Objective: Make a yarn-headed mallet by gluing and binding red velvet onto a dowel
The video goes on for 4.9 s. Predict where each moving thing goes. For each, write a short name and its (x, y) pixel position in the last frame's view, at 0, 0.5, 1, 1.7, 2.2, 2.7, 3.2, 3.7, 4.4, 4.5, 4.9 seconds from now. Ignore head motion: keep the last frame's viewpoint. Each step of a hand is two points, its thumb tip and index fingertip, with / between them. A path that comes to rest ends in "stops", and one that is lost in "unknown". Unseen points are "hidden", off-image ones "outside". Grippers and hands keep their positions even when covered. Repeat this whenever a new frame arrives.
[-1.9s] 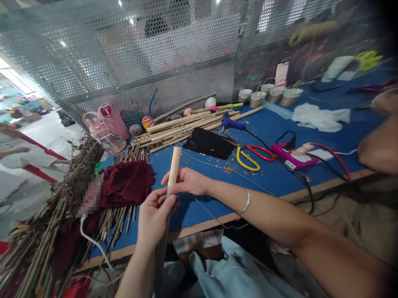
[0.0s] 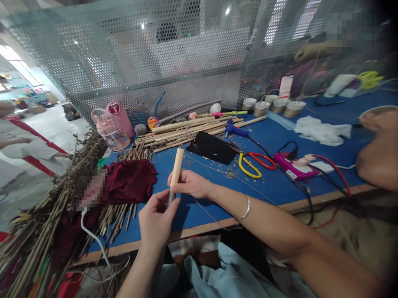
wooden dowel wrapped in grey yarn: (172, 197) (170, 199) (170, 197) (163, 201) (160, 201) (161, 199) (159, 209) (157, 216) (165, 205) stops
left hand: (178, 198)/(169, 191) (173, 196)/(166, 188) (179, 199)/(170, 184) (171, 197)/(164, 189) (163, 203)/(159, 195) (164, 203)/(159, 196) (164, 203)/(159, 195) (164, 205)/(157, 196) (175, 208)/(167, 197) (175, 207)/(168, 196) (174, 202)/(166, 192)
right hand: (172, 190)/(171, 185) (171, 191)/(168, 185) (171, 190)/(169, 178) (189, 192)/(186, 189) (189, 157)/(192, 157) (179, 148)/(179, 148) (181, 181)/(180, 175) (204, 192)/(204, 182) (174, 213)/(173, 195) (171, 214)/(171, 201) (174, 197)/(179, 204)

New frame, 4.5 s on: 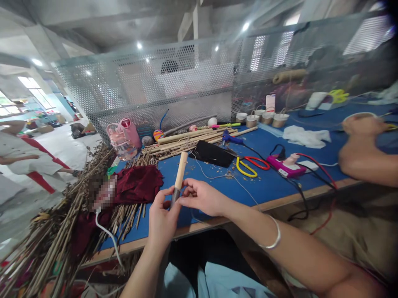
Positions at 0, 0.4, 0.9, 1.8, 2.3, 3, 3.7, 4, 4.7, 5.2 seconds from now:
wooden dowel wrapped in grey yarn: (175, 197) (175, 195) (178, 194) (181, 188) (180, 189) (182, 190) (184, 190) (182, 189) (183, 190) (182, 195)
left hand: (183, 198)/(176, 191) (182, 194)/(174, 188) (183, 187)/(179, 183) (188, 185)/(175, 179) (187, 184)/(180, 181) (187, 187)/(172, 177) (186, 182)/(175, 174) (188, 185)/(180, 181) (189, 189)/(177, 184) (190, 186)/(173, 174)
right hand: (180, 203)/(179, 193) (183, 188)/(187, 196) (182, 181)/(178, 181) (185, 181)/(181, 182) (184, 179)/(179, 179) (186, 182)/(181, 180) (188, 179)/(182, 180) (187, 180)/(182, 180) stops

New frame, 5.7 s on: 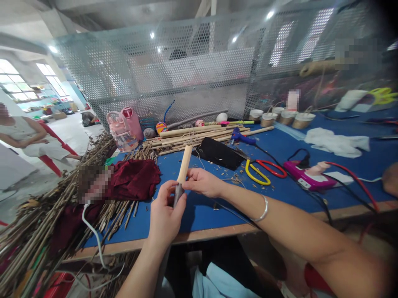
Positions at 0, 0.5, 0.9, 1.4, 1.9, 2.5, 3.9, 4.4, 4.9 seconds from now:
wooden dowel wrapped in grey yarn: (177, 197) (177, 202) (177, 205) (179, 195) (177, 199) (176, 200) (146, 204) (132, 195) (114, 184)
grey yarn ball: hidden hidden hidden hidden hidden hidden (296, 145) (254, 138) (160, 123)
left hand: (185, 195)/(177, 185) (166, 186)/(172, 186) (181, 214)/(179, 207) (187, 191)/(179, 182) (181, 189)/(175, 180) (184, 194)/(167, 183) (153, 192)/(155, 183) unknown
right hand: (182, 186)/(180, 185) (181, 185)/(181, 182) (181, 183)/(181, 181) (184, 182)/(181, 180) (182, 187)/(173, 181) (182, 186)/(177, 184) (254, 182)/(259, 170) (264, 132)/(268, 129) (177, 131)/(171, 119)

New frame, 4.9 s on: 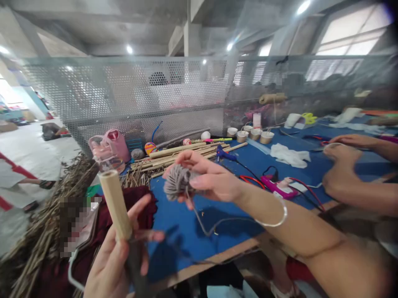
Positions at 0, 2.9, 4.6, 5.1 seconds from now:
wooden dowel wrapped in grey yarn: (129, 244) outside hidden hidden
grey yarn ball: (178, 181) (229, 261) (177, 148) hidden
left hand: (129, 236)/(137, 219) outside/(121, 263) unknown
right hand: (189, 181)/(179, 164) (217, 234)/(208, 218) (173, 137)/(173, 136) (165, 146)/(166, 144)

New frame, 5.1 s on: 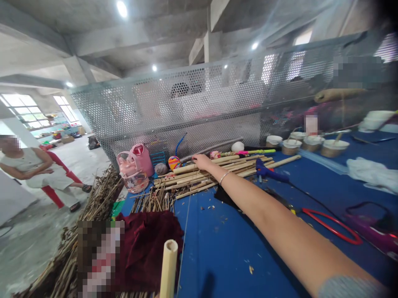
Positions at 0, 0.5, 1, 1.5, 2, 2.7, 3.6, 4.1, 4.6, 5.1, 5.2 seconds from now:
wooden dowel wrapped in grey yarn: hidden outside outside outside outside (231, 262) (219, 277) (219, 283) (224, 289) (223, 280) (220, 275)
right hand: (190, 160)/(190, 157) (200, 221)/(190, 211) outside/(230, 278) outside (232, 288)/(230, 281) (239, 235)/(225, 230) (230, 244)/(219, 236) (230, 246)/(218, 236) (230, 251)/(219, 241) stops

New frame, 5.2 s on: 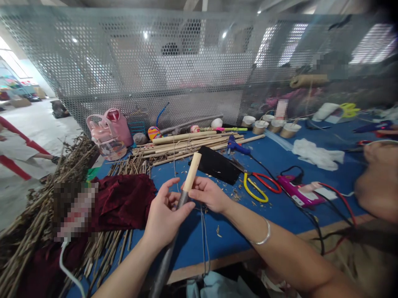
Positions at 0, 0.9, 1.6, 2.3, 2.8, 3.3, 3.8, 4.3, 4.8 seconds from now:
wooden dowel wrapped in grey yarn: (179, 211) (177, 214) (174, 215) (174, 218) (178, 226) (182, 236) (180, 235) stops
left hand: (194, 203)/(179, 180) (186, 192)/(179, 181) (179, 191)/(183, 201) (176, 187)/(183, 187) (177, 203)/(171, 197) (185, 220)/(190, 228) (199, 229)/(190, 218) (198, 230)/(188, 227) (197, 227)/(186, 227)
right hand: (189, 195)/(183, 190) (188, 192)/(186, 191) (185, 201)/(184, 205) (185, 197)/(188, 198) (186, 205)/(180, 199) (193, 218)/(182, 212) (188, 219)/(180, 211) (187, 222)/(181, 213) (188, 219)/(179, 212)

